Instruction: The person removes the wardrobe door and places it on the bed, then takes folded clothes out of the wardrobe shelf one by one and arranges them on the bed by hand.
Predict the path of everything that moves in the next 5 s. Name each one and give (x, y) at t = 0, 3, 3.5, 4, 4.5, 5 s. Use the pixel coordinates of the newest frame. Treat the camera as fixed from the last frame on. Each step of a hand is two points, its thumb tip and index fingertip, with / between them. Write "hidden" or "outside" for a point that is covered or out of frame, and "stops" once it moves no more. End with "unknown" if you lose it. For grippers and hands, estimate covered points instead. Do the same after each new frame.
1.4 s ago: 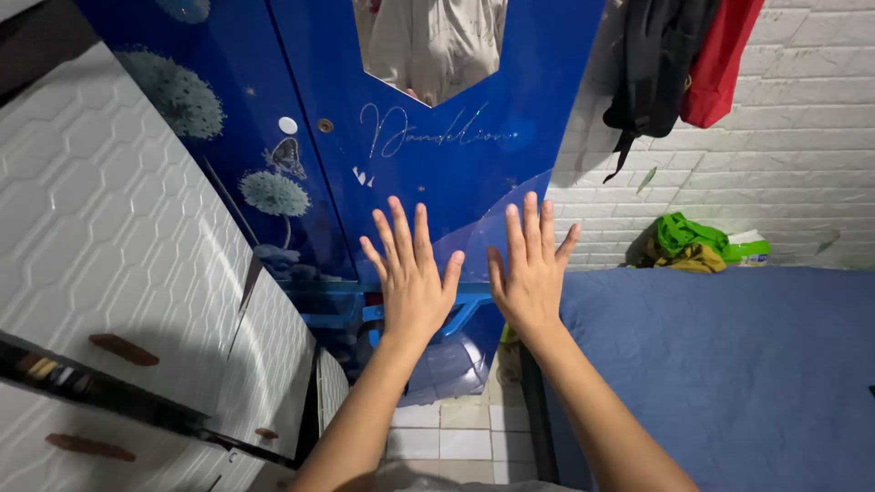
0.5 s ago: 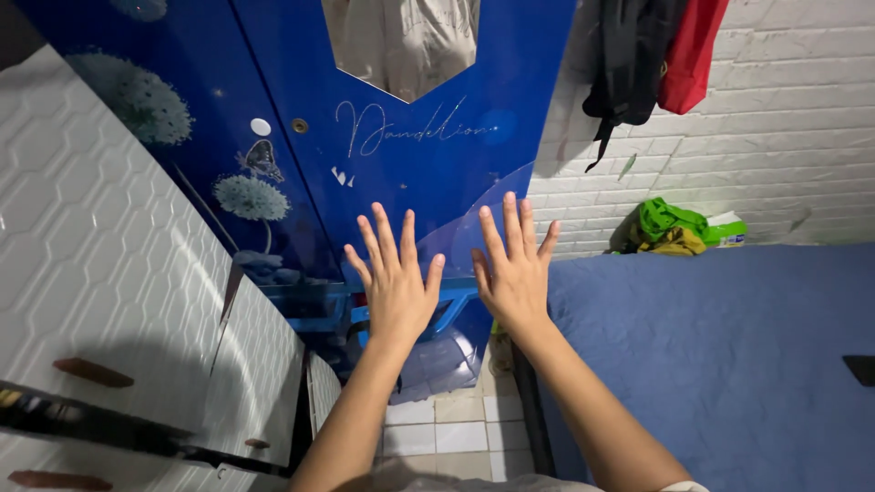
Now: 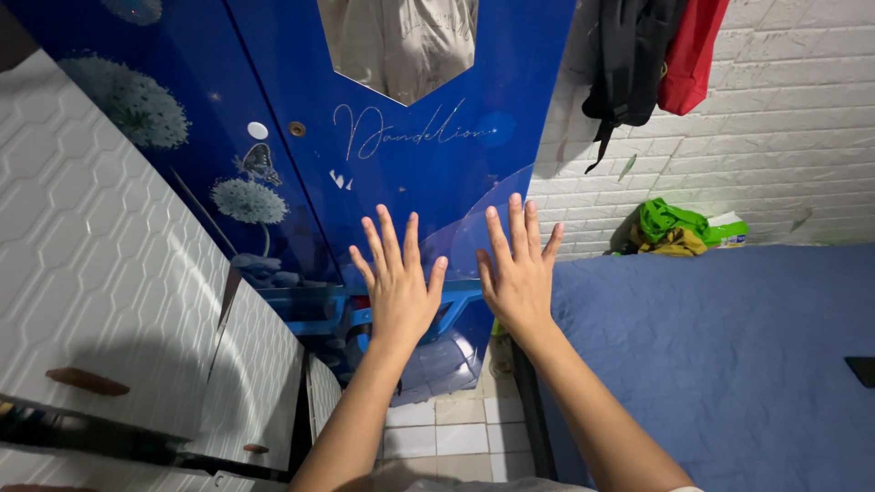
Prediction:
blue wardrobe door with hexagonal mirror: (413, 118) (678, 288) (766, 265) (780, 300) (720, 278) (683, 281)
left hand: (444, 258)/(409, 214) (521, 85)/outside (660, 202)/(604, 149) (710, 212)/(681, 147) (700, 341)/(689, 289) (746, 340)/(727, 293)
right hand: (480, 253)/(492, 209) outside outside unknown

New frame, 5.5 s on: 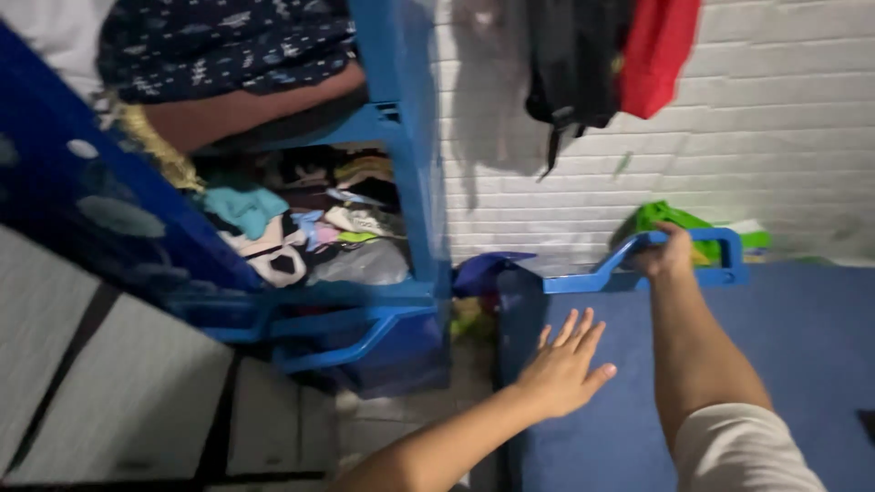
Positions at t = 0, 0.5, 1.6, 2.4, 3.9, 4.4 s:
blue wardrobe door with hexagonal mirror: (615, 273) (567, 254) (444, 275) stops
folded navy leaf-print and fringed brown clothes bundle: (232, 61) (232, 61) (232, 61) (200, 14) (200, 106) (284, 179)
left hand: (611, 368)/(596, 320) (579, 323)/(556, 278) (275, 234)/(235, 176) (172, 161)/(137, 114) (74, 171)/(150, 122) (198, 229)/(249, 193)
right hand: (655, 221)/(636, 229) (617, 209)/(637, 209) (280, 205)/(266, 155) (163, 58)/outside (66, 121)/(40, 40) (186, 235)/(140, 171)

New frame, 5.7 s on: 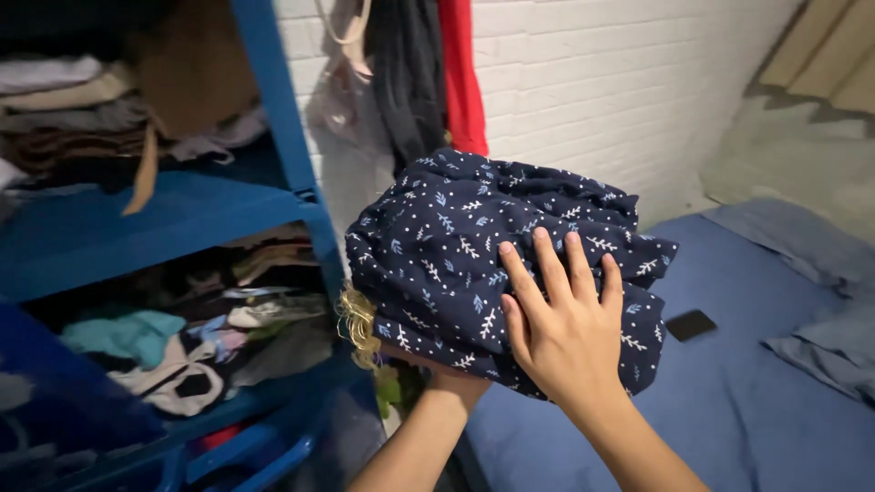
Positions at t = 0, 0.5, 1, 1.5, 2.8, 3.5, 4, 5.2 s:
folded navy leaf-print and fringed brown clothes bundle: (499, 267) (578, 336) (671, 422) (714, 433) (647, 386) stops
right hand: (507, 297)/(504, 245) (599, 372)/(608, 325) (676, 452)/(704, 394) (727, 405)/(758, 406) (644, 393)/(651, 365) (653, 364)/(658, 334) (594, 348)/(602, 313) (249, 212)/(243, 158)

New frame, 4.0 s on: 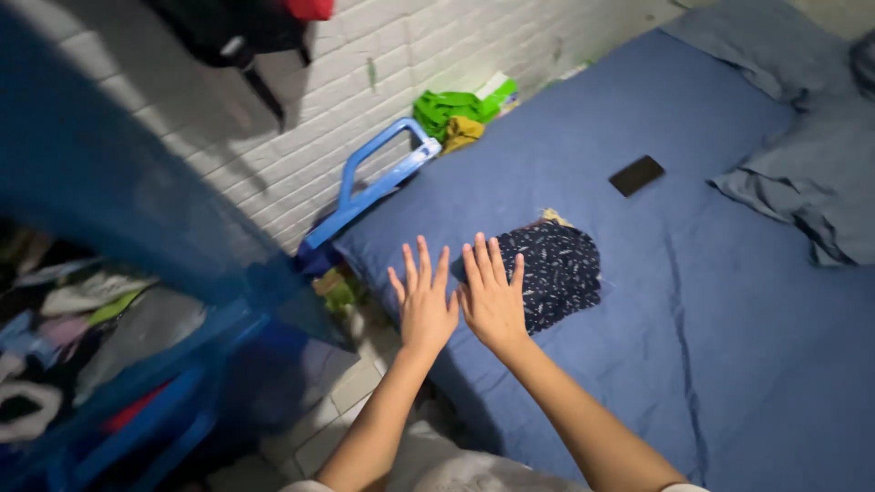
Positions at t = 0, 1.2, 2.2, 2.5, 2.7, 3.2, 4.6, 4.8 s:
left hand: (457, 292)/(446, 247) outside unknown
right hand: (461, 287)/(468, 246) outside unknown

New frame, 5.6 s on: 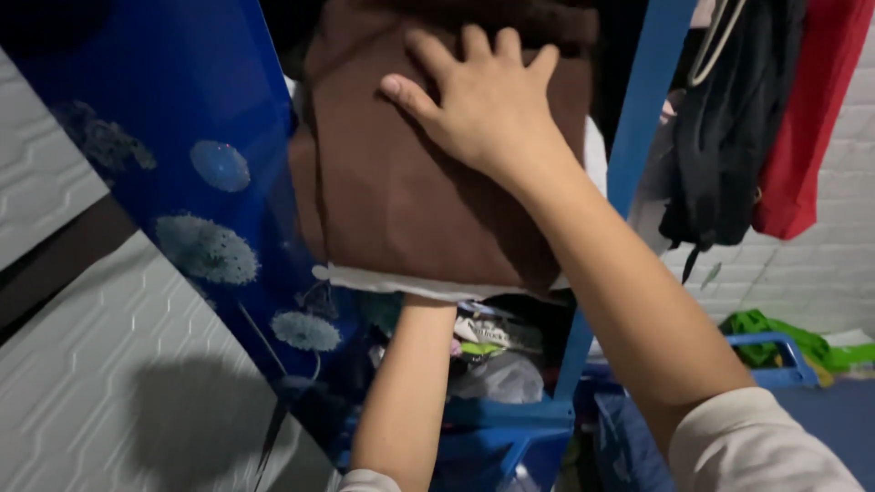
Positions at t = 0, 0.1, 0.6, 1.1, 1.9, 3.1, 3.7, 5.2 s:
folded brown and white clothes stack: (444, 164) (449, 188) (559, 286) outside hidden hidden outside hidden
left hand: (401, 194)/(434, 166) (407, 229)/(440, 206) (498, 328)/(541, 308) (697, 445)/(760, 425) unknown
right hand: (394, 96)/(417, 39) (400, 123)/(425, 56) (518, 231)/(545, 145) (799, 382)/(846, 275) unknown

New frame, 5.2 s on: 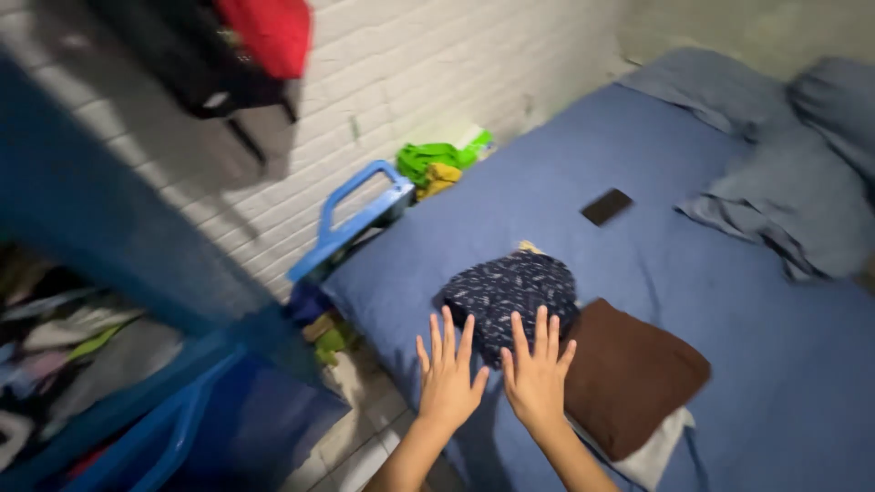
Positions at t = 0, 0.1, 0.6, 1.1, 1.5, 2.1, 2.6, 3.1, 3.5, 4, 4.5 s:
left hand: (486, 371)/(468, 317) (454, 362)/(433, 309) (195, 361)/(131, 309) outside outside unknown
right hand: (504, 351)/(517, 314) (464, 346)/(474, 306) (188, 357)/(174, 303) outside outside unknown

